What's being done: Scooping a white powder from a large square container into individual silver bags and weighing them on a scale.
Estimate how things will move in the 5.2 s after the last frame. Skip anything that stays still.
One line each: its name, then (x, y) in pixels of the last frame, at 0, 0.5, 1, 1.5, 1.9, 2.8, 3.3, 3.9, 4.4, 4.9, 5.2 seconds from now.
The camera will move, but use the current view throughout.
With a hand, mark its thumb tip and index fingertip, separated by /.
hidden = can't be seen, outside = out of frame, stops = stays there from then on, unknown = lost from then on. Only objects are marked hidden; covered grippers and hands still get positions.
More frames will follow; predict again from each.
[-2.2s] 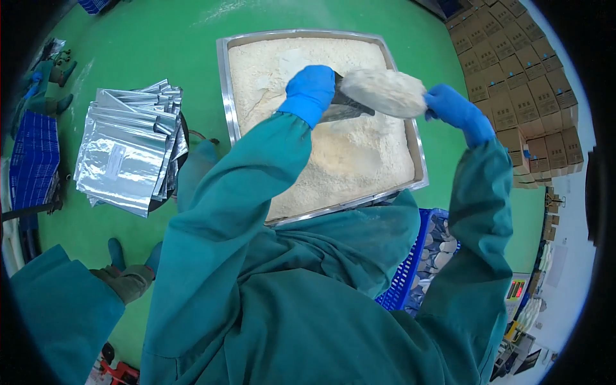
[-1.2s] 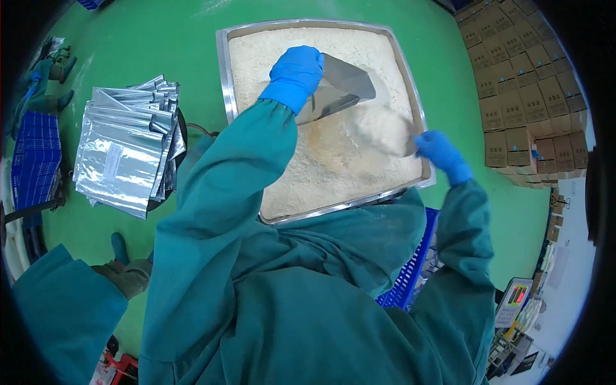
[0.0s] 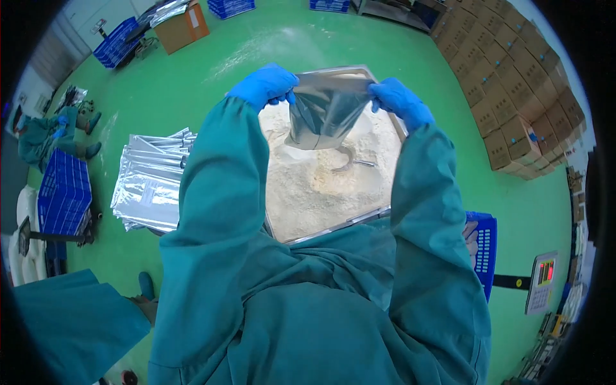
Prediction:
metal scoop: (341, 159) (341, 159) (341, 159) (341, 159) (341, 159) (341, 159) (341, 159) (337, 157) (371, 146) (451, 321) (424, 324)
silver foil bag: (327, 111) (336, 100) (514, 295) (422, 310) (410, 307) hidden hidden hidden hidden (424, 309) (424, 309)
silver foil bag: (147, 194) (147, 194) (147, 194) hidden hidden hidden (154, 196) (149, 178) (143, 132) (228, 114) (249, 111)
left hand: (294, 84)/(286, 98) (330, 60)/(315, 58) (384, 98)/(365, 97) (357, 101)/(342, 108) (362, 126)/(342, 130) (268, 141)/(262, 139) (176, 211)/(173, 211) (140, 207)/(138, 204) (109, 168)/(102, 162) (187, 116)/(176, 115) (207, 109)/(197, 107)
right hand: (369, 91)/(375, 108) (352, 98)/(361, 89) (537, 277)/(535, 280) (434, 305)/(432, 312) (415, 300)/(412, 307) (468, 270)/(458, 257) (434, 195)/(429, 190) (354, 164)/(359, 163) (379, 171)/(381, 170) (449, 341)/(442, 346) (430, 338)/(427, 343)

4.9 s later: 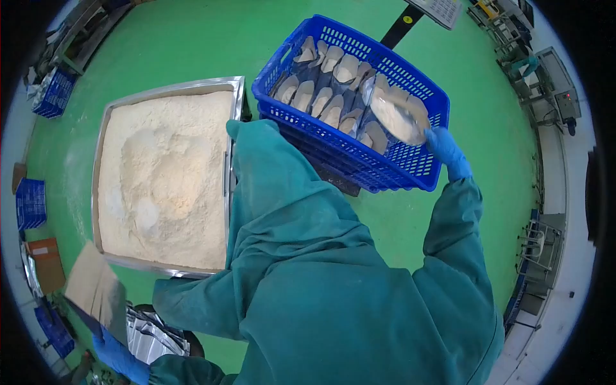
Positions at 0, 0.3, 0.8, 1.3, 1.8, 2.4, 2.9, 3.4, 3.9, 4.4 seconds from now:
metal scoop: (398, 117) (389, 144) (393, 146) (352, 71) (171, 156) (175, 174) (315, 76) (386, 143) (226, 92) (119, 185)
silver foil bag: (96, 292) (96, 274) (93, 277) (78, 289) (66, 300) (70, 347) (80, 279) (85, 254) (63, 297) (61, 286)
left hand: (96, 327)/(98, 331) (90, 313)/(91, 314) (91, 309)/(92, 310) (92, 298)/(92, 296) (93, 294)/(92, 291) (93, 305)/(97, 306) (92, 293)/(95, 291) (87, 287)/(89, 285) (90, 280)/(92, 280) (98, 283)/(95, 282)
right hand: (421, 131)/(424, 139) (409, 144)/(413, 149) (411, 156)/(412, 161) (385, 91)/(382, 98) (185, 142)/(191, 137) (188, 164)/(198, 160) (358, 94)/(357, 109) (405, 147)/(406, 148) (265, 86)/(262, 72) (125, 164)/(121, 162)

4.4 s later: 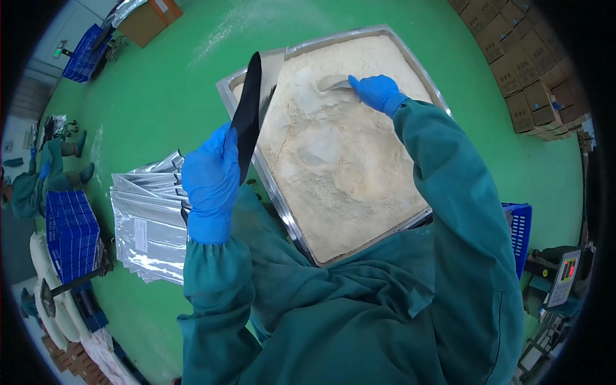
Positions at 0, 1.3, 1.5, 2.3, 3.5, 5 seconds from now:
metal scoop: (334, 87) (417, 98) (450, 114) (428, 118) (419, 134) (379, 163)
silver foil bag: (255, 106) (380, 121) (357, 124) (361, 123) (363, 118) (414, 133)
left hand: (233, 134)/(227, 125) (358, 100)/(354, 100) (338, 103)/(329, 107) (348, 98)/(340, 106) (337, 94)/(333, 100) (368, 66)/(345, 69)
right hand: (364, 88)/(360, 79) (448, 96)/(449, 90) (477, 123)/(480, 120) (464, 123)/(472, 137) (447, 143)/(450, 150) (471, 97)/(474, 108)

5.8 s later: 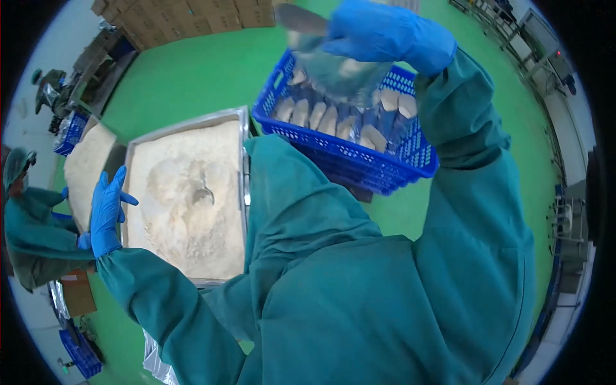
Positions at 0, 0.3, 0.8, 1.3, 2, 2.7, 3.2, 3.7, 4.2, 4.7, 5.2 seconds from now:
metal scoop: (202, 199) (202, 199) (202, 199) (202, 199) (202, 199) (202, 199) (202, 199) (202, 204) (200, 221) (187, 198) (247, 83)
silver foil bag: (332, 60) (403, 121) (390, 150) (393, 158) (382, 175) (382, 142) stops
silver foil bag: (176, 371) (176, 371) (176, 371) (176, 371) (176, 371) (176, 371) (176, 371) (176, 371) (179, 366) (183, 367) (173, 355)
left hand: (118, 171)/(112, 175) (122, 184)/(117, 203) (165, 153)/(158, 168) (271, 101)/(253, 97) (267, 101)/(255, 102) (217, 86)/(206, 92) (169, 320)/(153, 330) (193, 349)/(185, 355) (205, 347)/(196, 354) (194, 350)/(197, 356) (181, 366)/(176, 373)
right hand: (333, 47)/(343, 45) (404, 113)/(409, 114) (384, 157)/(392, 163) (396, 131)/(386, 138) (379, 150)/(370, 158) (361, 93)/(354, 101) (180, 152)/(177, 157) (210, 192)/(205, 186) (204, 206)/(205, 200) (198, 188)/(204, 187) (290, 78)/(292, 87)

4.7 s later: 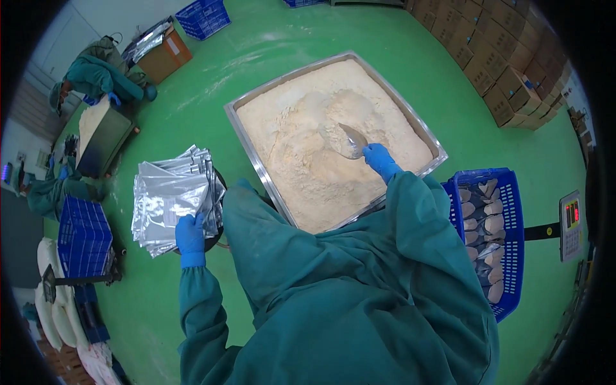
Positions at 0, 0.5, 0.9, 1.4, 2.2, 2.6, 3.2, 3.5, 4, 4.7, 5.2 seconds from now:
metal scoop: (348, 141) (490, 171) (471, 314) (473, 310) (494, 171) (475, 305) (460, 297) (461, 310) (466, 312) (488, 205) (381, 175)
silver foil bag: (170, 210) (179, 193) (144, 142) (170, 127) (234, 126) (247, 112) (265, 109) (279, 107) (277, 114) (277, 102) (277, 118)
left hand: (200, 217)/(194, 222) (172, 209)/(161, 207) (156, 167)/(143, 161) (186, 152)/(170, 156) (206, 139)/(195, 144) (221, 122)/(206, 123) (241, 110)/(223, 110) (252, 108)/(236, 106) (248, 117)/(231, 124) (257, 109)/(251, 108) (258, 113)/(254, 117)
right hand: (363, 149)/(365, 154) (504, 205)/(496, 208) (476, 328)/(472, 331) (477, 323)/(476, 325) (507, 202)/(501, 205) (481, 319)/(480, 321) (463, 313)/(461, 317) (464, 326)/(460, 329) (467, 330)/(465, 333) (501, 233)/(495, 233) (395, 170)/(402, 169)

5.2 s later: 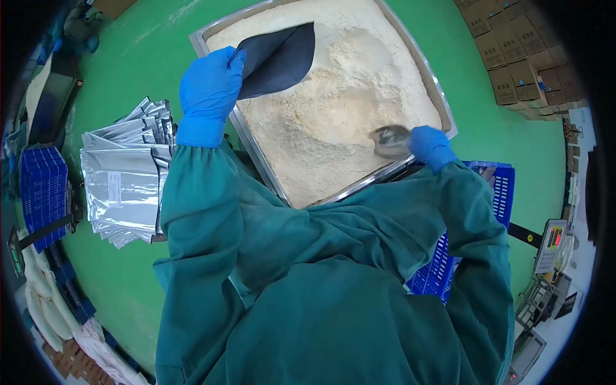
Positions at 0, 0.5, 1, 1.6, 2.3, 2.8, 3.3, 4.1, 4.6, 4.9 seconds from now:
metal scoop: (391, 142) (364, 145) (376, 79) (376, 123) (376, 51) (409, 58) (353, 118) (415, 68) (356, 124) (356, 124)
silver foil bag: (274, 61) (303, 39) (285, 74) (320, 64) (322, 63) (323, 59) (314, 61) (317, 60) (316, 61) (324, 47)
left hand: (244, 52)/(236, 57) (271, 42)/(261, 37) (348, 63)/(339, 60) (298, 41)/(289, 46) (309, 35)/(301, 43) (302, 37)/(298, 43) (291, 33)/(285, 40) (297, 34)/(291, 41) (291, 57)/(279, 62) (274, 22)/(264, 35)
right hand: (407, 141)/(414, 140) (379, 146)/(381, 149) (406, 77)/(411, 80) (383, 119)/(388, 120) (419, 53)/(425, 59) (439, 54)/(444, 54) (383, 117)/(387, 119) (450, 70)/(453, 75) (343, 47)/(351, 57) (382, 21)/(385, 42)

